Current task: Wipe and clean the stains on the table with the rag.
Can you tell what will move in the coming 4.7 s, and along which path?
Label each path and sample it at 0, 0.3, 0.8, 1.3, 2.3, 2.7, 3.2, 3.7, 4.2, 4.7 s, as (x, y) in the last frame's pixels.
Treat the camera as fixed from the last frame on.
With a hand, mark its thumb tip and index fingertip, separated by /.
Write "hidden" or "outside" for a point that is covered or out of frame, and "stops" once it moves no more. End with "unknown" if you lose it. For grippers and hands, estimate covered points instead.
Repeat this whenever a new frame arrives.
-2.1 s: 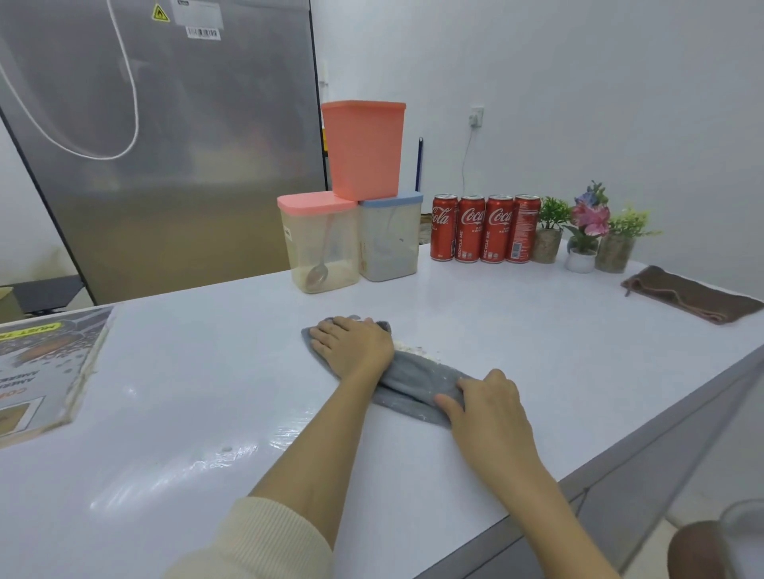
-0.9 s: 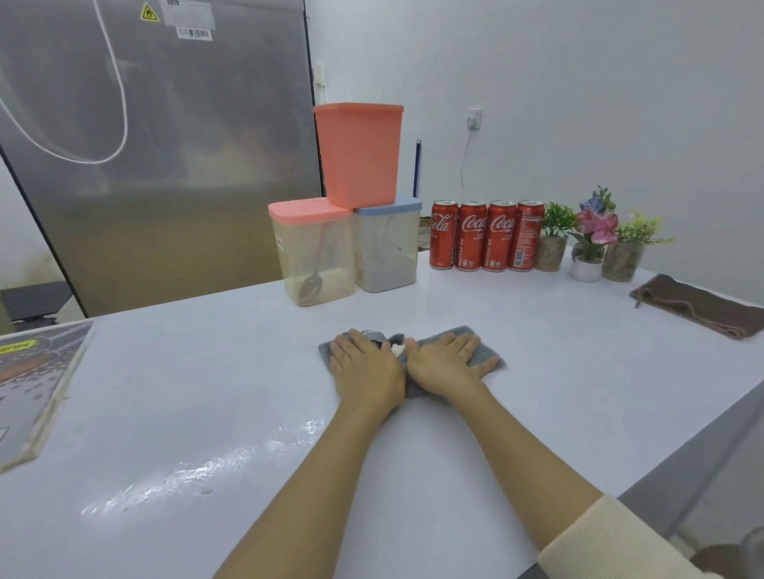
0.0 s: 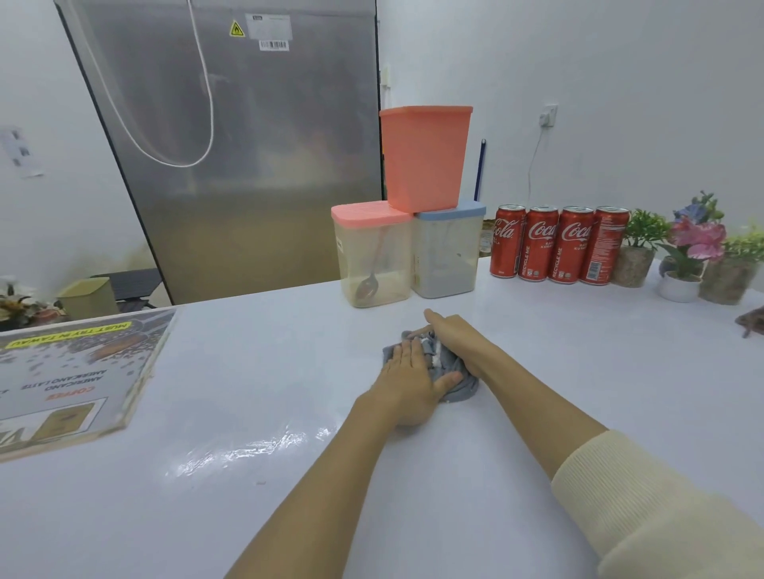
gray rag: (433, 365) (430, 374) (431, 401) (442, 404) (410, 369) (392, 387) (367, 391) (381, 393) (338, 394) (318, 396)
left hand: (455, 370)/(416, 334) (435, 381)/(407, 385) (426, 410)/(395, 339) (477, 439)/(480, 387) (449, 357)/(447, 337) (428, 374)/(426, 361) (401, 367)/(399, 359) (400, 345)/(393, 339) (354, 364)/(344, 352) (342, 377)/(341, 372)
right hand: (425, 308)/(423, 331) (414, 323)/(416, 348) (403, 357)/(411, 383) (479, 299)/(464, 309) (483, 322)/(468, 336) (480, 314)/(465, 329) (458, 325)/(447, 340) (464, 325)/(451, 339) (436, 332)/(426, 349) (440, 330)/(429, 345)

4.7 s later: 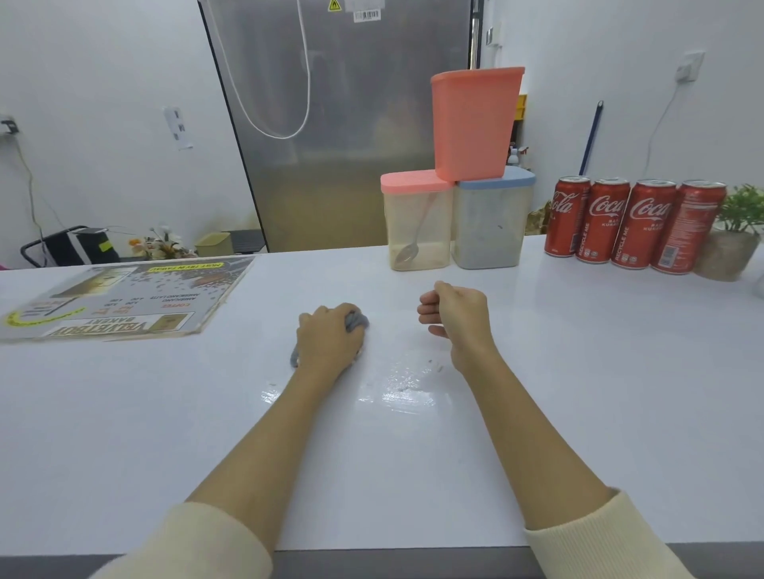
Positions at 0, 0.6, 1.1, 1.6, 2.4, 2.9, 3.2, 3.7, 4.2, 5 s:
gray rag: (334, 334) (365, 352) (240, 365) (282, 352) (343, 311) (351, 308) (372, 320) (367, 315) (366, 314) (454, 326)
left hand: (355, 322)/(359, 319) (395, 338)/(397, 331) (266, 349)/(260, 344) (311, 346)/(303, 321) (362, 306)/(365, 293) (368, 304)/(374, 290) (387, 324)/(403, 311) (378, 318)/(395, 301) (389, 306)/(389, 305) (478, 330)/(487, 319)
right hand: (439, 290)/(423, 301) (419, 294)/(404, 309) (381, 289)/(369, 314) (393, 294)/(382, 319) (441, 274)/(425, 296) (447, 274)/(430, 295) (441, 276)/(425, 301) (450, 275)/(434, 298) (456, 275)/(438, 298) (498, 253)/(476, 272)

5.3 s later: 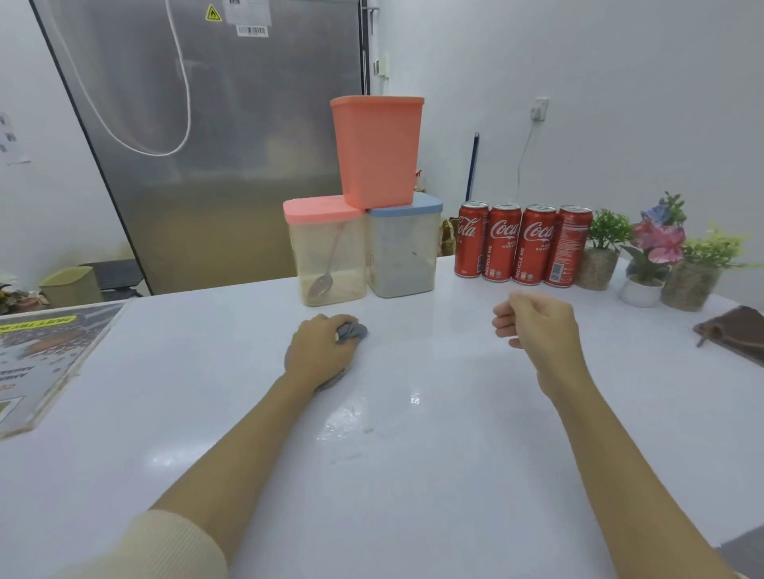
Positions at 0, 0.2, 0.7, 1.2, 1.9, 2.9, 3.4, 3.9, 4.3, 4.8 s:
gray rag: (334, 345) (395, 336) (449, 349) (426, 377) (485, 447) (320, 429) (376, 426) (381, 410) (339, 411) (293, 404)
left hand: (357, 333)/(358, 329) (415, 333)/(422, 323) (475, 346)/(480, 332) (451, 376)/(464, 362) (528, 444)/(521, 415) (345, 395)/(344, 383) (406, 416)/(406, 380) (404, 407)/(415, 379) (351, 409)/(372, 381) (307, 364)/(299, 356)
right hand: (515, 292)/(496, 313) (527, 309)/(509, 331) (523, 308)/(506, 331) (537, 315)/(517, 337) (513, 322)/(497, 346) (499, 329)/(483, 354) (488, 331)/(473, 357) (481, 333)/(465, 360) (475, 342)/(459, 368) (464, 340)/(450, 368)

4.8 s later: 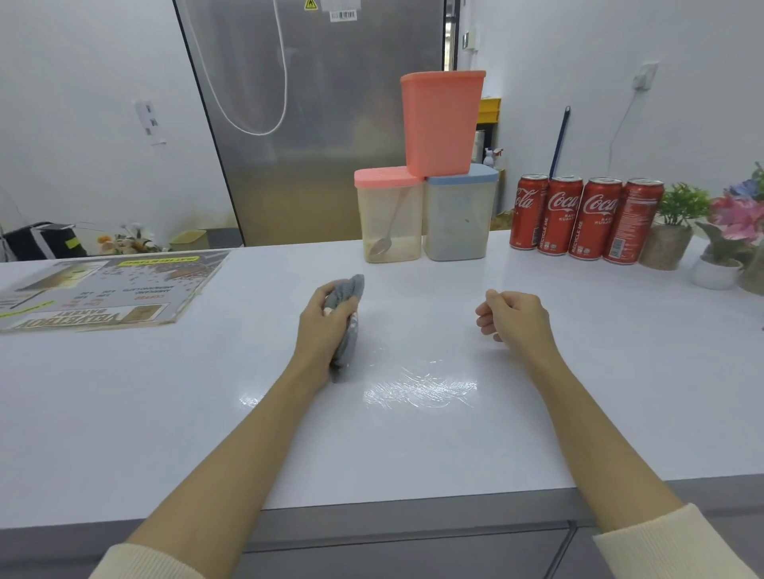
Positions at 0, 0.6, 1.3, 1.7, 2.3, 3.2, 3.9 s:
gray rag: (344, 322) (381, 322) (377, 357) (365, 357) (367, 364) (315, 358) (293, 396)
left hand: (356, 294)/(352, 287) (394, 322)/(407, 303) (388, 351)/(409, 339) (385, 357)/(400, 348) (350, 287)/(357, 287) (246, 309)/(253, 306) (237, 305)/(244, 295)
right hand: (492, 291)/(476, 313) (490, 292)/(476, 315) (491, 293)/(477, 316) (490, 290)/(476, 314) (408, 301)/(408, 312) (272, 346)/(298, 322) (262, 396)/(275, 362)

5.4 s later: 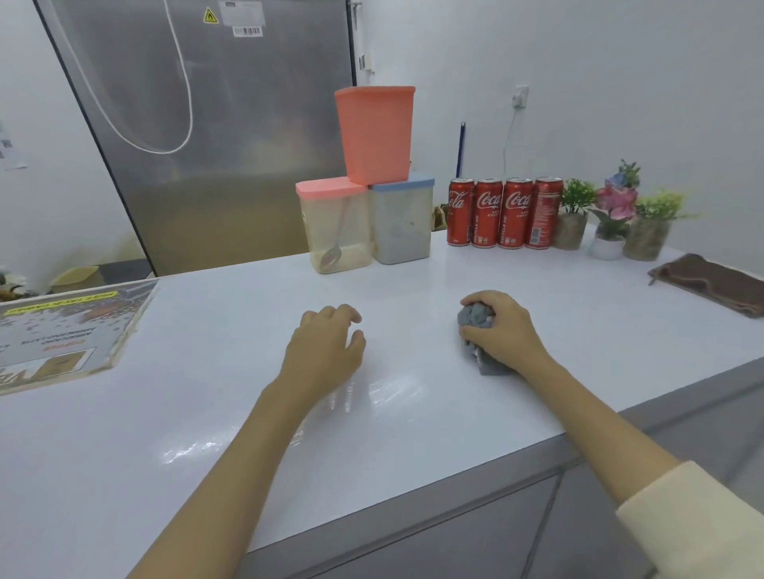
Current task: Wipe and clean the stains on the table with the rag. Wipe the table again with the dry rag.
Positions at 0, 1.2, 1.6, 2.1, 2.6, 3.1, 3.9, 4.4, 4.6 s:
gray rag: (486, 337) (715, 313) (715, 313) (715, 313) (715, 313) (705, 312) (713, 310) stops
brown rag: (713, 283) (713, 283) (729, 280) (611, 245) (543, 312) (553, 318) (554, 298) (548, 303) (586, 319)
left hand: (357, 323)/(357, 310) (662, 267)/(661, 255) (684, 273)/(695, 274) (586, 229)/(610, 227) (553, 291)/(540, 286) (576, 295)/(542, 276) (579, 278)/(569, 264) (577, 287)/(562, 270) (630, 306)/(612, 285)
right hand: (467, 331)/(461, 308) (715, 299)/(727, 279) (737, 286)/(726, 279) (635, 245)/(623, 252) (595, 287)/(592, 306) (649, 297)/(645, 285) (674, 265)/(654, 251) (657, 274)/(638, 260) (690, 284)/(673, 273)

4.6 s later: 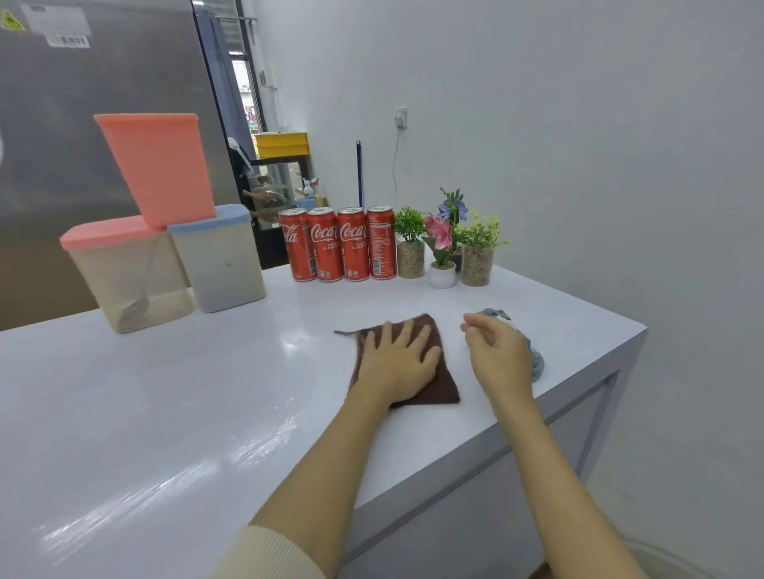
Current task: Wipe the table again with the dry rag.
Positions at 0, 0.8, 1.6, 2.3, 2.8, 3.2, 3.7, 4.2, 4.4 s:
brown rag: (403, 362) (183, 458) (21, 544) (83, 562) (250, 457) (406, 393) (236, 421) (394, 365) (380, 343)
left hand: (435, 348)/(426, 322) (217, 426)/(210, 392) (88, 486)/(74, 447) outside (76, 478)/(107, 466) (199, 419)/(212, 412) (128, 405)/(135, 392) (214, 370)/(221, 363) (213, 362)/(219, 358)
right hand: (473, 325)/(463, 312) (352, 406)/(344, 385) (275, 410)/(268, 389) outside (174, 477)/(184, 430) (379, 388)/(388, 354) (179, 431)/(182, 396) (360, 362)/(367, 333) (344, 339)/(360, 316)

